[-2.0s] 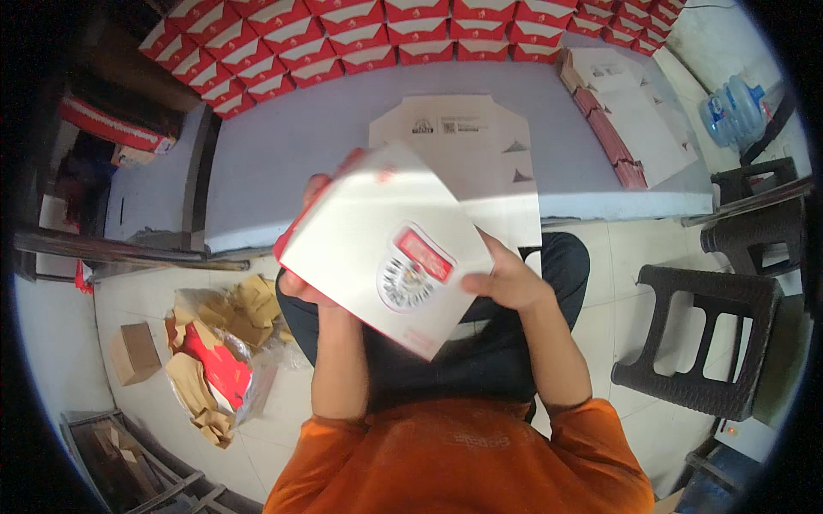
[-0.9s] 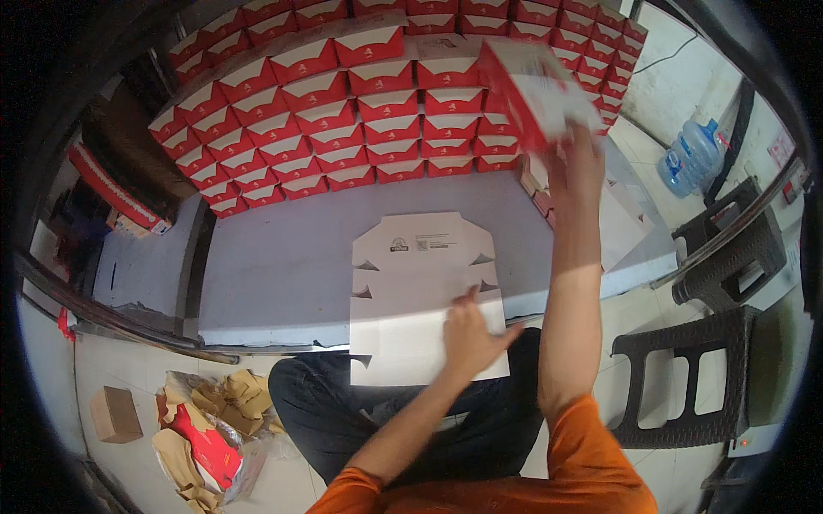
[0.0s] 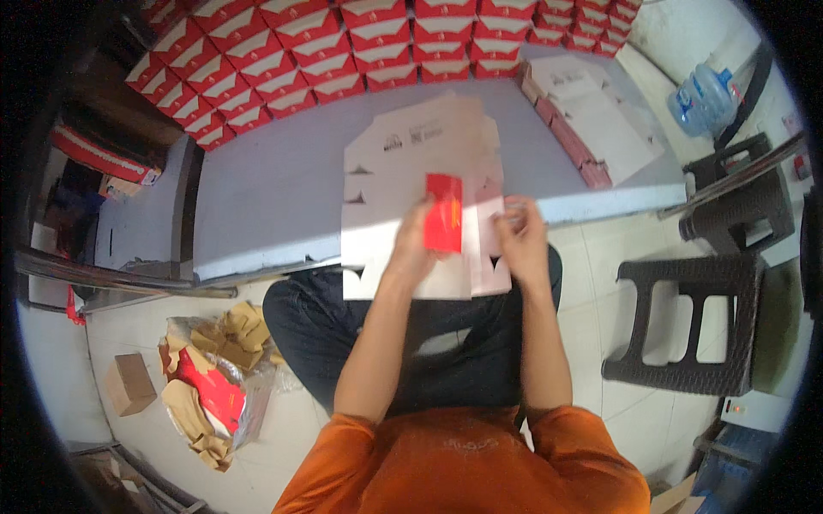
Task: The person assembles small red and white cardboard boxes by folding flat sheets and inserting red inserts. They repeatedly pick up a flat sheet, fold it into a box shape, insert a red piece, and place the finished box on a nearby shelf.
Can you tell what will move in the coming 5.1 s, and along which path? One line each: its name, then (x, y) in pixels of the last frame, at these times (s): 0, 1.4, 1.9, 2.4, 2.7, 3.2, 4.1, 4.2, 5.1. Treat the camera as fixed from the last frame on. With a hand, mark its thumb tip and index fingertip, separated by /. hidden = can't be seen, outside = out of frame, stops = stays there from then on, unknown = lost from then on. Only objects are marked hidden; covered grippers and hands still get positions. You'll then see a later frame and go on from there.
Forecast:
red and white cardboard box: (422, 199) (329, 298) (342, 275) (361, 280) (306, 248) (300, 240) (301, 230) (239, 250) (325, 266)
left hand: (435, 203)/(450, 210) (402, 291)/(396, 282) (426, 294)/(430, 285) (431, 314)/(440, 301) (375, 229)/(376, 206) (398, 233)/(402, 216) (322, 330)/(312, 217) (386, 336)/(362, 218) (305, 337)/(344, 208)
right hand: (495, 224)/(507, 201) (464, 301)/(457, 229) (472, 294)/(478, 251) (445, 299)/(439, 270) (431, 290)/(437, 249) (437, 263)/(433, 248) (497, 208)/(483, 207) (459, 233)/(456, 233) (439, 290)/(429, 253)

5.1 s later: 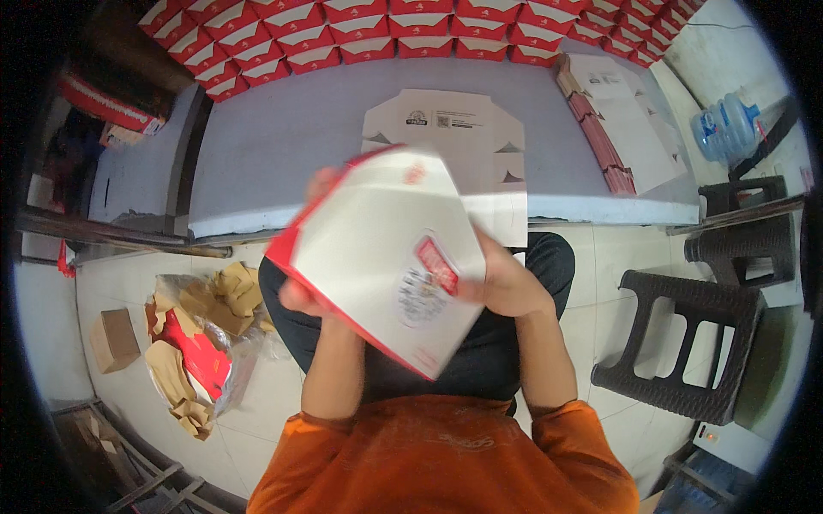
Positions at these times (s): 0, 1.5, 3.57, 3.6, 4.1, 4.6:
red and white cardboard box: (383, 257) outside stops
red and white cardboard box: (463, 141) (463, 141) (463, 238) (459, 241) (481, 287) (439, 197)
left hand: (312, 319)/(371, 176) (369, 260)/(359, 244) (367, 321)/(368, 307) (373, 324)/(375, 309) (435, 317)/(445, 310) (422, 238)/(428, 209)
right hand: (458, 277)/(451, 237) outside (509, 275)/(537, 200) (509, 274)/(538, 202) (483, 313)/(483, 294) (472, 296)/(494, 254)

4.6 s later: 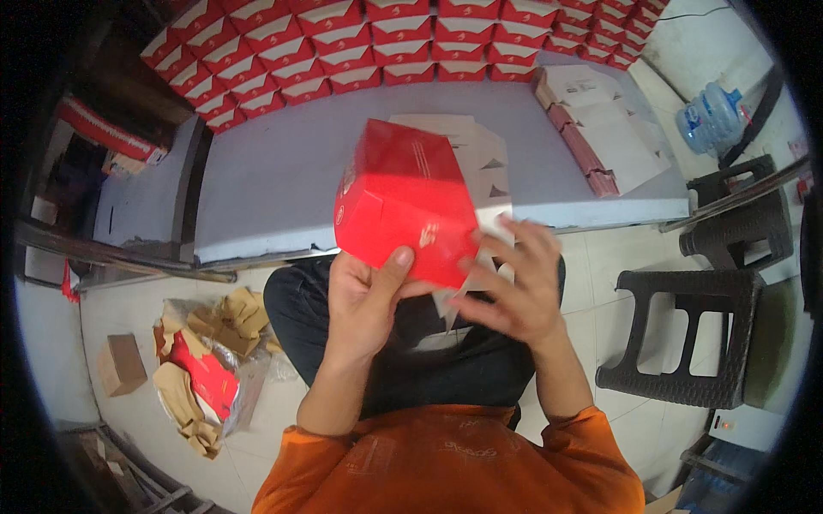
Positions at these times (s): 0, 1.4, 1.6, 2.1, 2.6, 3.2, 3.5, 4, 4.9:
red and white cardboard box: (409, 206) (402, 245) (390, 295) (408, 303) (375, 279) (446, 237) (486, 164) (345, 210) (223, 150)
left hand: (406, 247)/(411, 222) (310, 337)/(312, 223) (293, 357)/(262, 217) (391, 332)/(401, 217) (319, 306)/(343, 208) (399, 227)/(392, 211) (386, 203)/(365, 184) (329, 243)/(305, 243) (234, 173)/(197, 172)
right hand: (459, 299)/(473, 257) (464, 239)/(468, 192) (469, 232)/(461, 224) (428, 324)/(426, 246) (450, 265)/(446, 241) (489, 218)/(497, 192) (499, 205)/(504, 187) (375, 262)/(384, 259) (452, 305)/(458, 306)

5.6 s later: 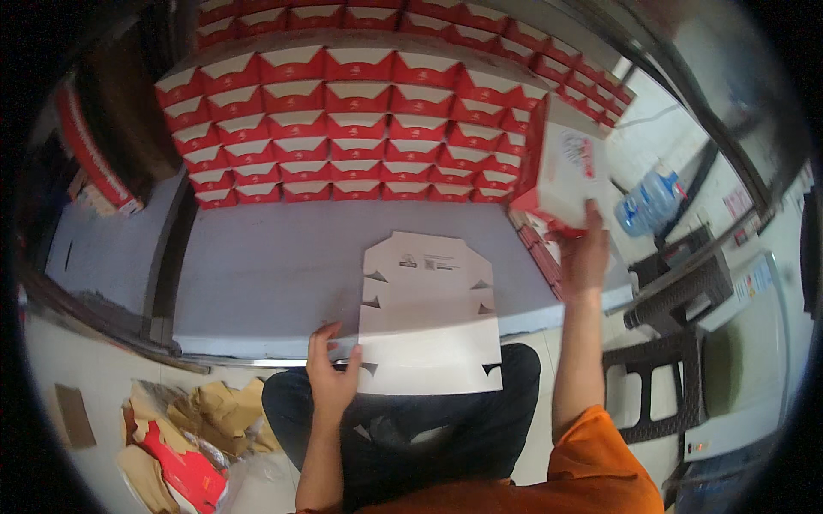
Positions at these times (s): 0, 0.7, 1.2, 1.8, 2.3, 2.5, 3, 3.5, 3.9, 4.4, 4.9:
red and white cardboard box: (562, 170) (483, 144) (235, 296) hidden hidden hidden hidden hidden hidden hidden hidden
red and white cardboard box: (428, 315) (428, 315) (428, 315) (428, 315) (428, 315) (428, 315) (428, 315) (428, 315) (395, 316) (415, 317) (422, 316)
left hand: (357, 350)/(339, 330) (333, 355)/(320, 338) (206, 326)/(226, 297) (299, 342)/(298, 332) (230, 203)/(212, 199) (192, 97)/(148, 107) (188, 59)/(158, 69) (472, 311)/(439, 273) (460, 338)/(453, 332) (472, 341)/(447, 333) (452, 334)/(446, 332)
right hand: (569, 211)/(567, 203) (504, 183)/(498, 177) (280, 339)/(242, 297) (208, 109)/(205, 62) (483, 344)/(506, 319) (493, 348)/(509, 328) (490, 356)/(513, 335) (489, 349)/(507, 330) (464, 366)/(470, 339) (463, 369)/(477, 358) (497, 356)/(510, 341)

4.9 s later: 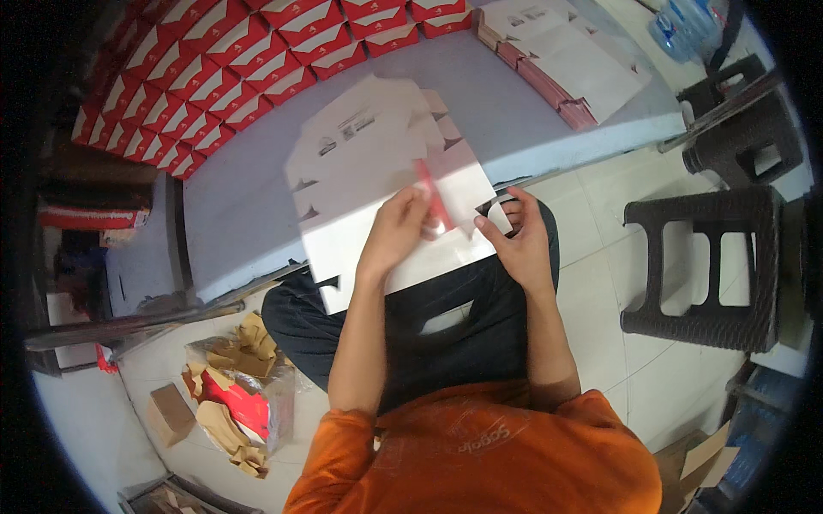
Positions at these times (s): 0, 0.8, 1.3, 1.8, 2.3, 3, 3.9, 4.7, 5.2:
red and white cardboard box: (379, 186) (400, 176) (393, 185) (380, 175) (332, 197) (392, 257) (402, 247) (362, 190) (396, 252)
left hand: (419, 200)/(418, 197) (407, 226)/(355, 211) (474, 188)/(441, 171) (394, 179)/(406, 170) (426, 221)/(397, 190) (359, 274)/(353, 288) (415, 293)/(416, 270) (345, 224)/(356, 205) (399, 218)/(400, 195)
right hand: (483, 219)/(509, 194) (419, 210)/(462, 164) (461, 247)/(468, 196) (467, 244)/(483, 201) (444, 240)/(445, 220) (425, 270)/(414, 224) (413, 296)/(405, 213) (415, 293)/(412, 250) (426, 216)/(430, 185)

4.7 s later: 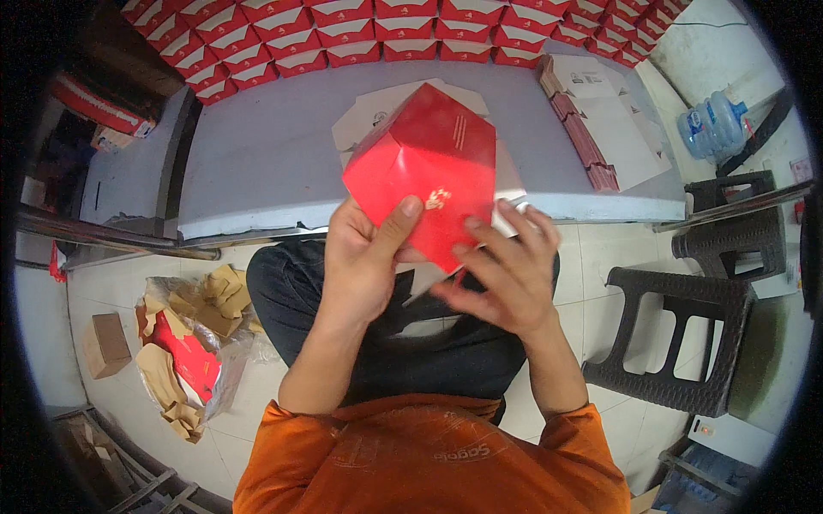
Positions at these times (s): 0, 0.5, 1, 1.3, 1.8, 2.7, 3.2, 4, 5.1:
red and white cardboard box: (422, 177) (427, 245) (410, 232) (372, 250) (414, 309) (407, 299) (293, 324) hidden hidden
flat red and white cardboard sheet: (360, 118) (360, 118) (360, 118) (360, 118) (360, 118) (360, 118) (360, 118) (408, 193) (376, 255)
left hand: (418, 203)/(428, 189) (449, 216)/(454, 195) (440, 257)/(447, 225) (288, 299)/(313, 211) (407, 336)/(425, 225) (378, 304)/(350, 262) (272, 281)/(302, 263) (387, 247)/(388, 248) (406, 295)/(397, 262)
right hand: (447, 289)/(466, 247) (475, 221)/(487, 195) (451, 269)/(437, 188) (493, 214)/(482, 203) (484, 304)/(451, 259) (463, 275)/(470, 260) (313, 328)/(256, 291) (491, 191)/(527, 169) (462, 343)/(471, 330)

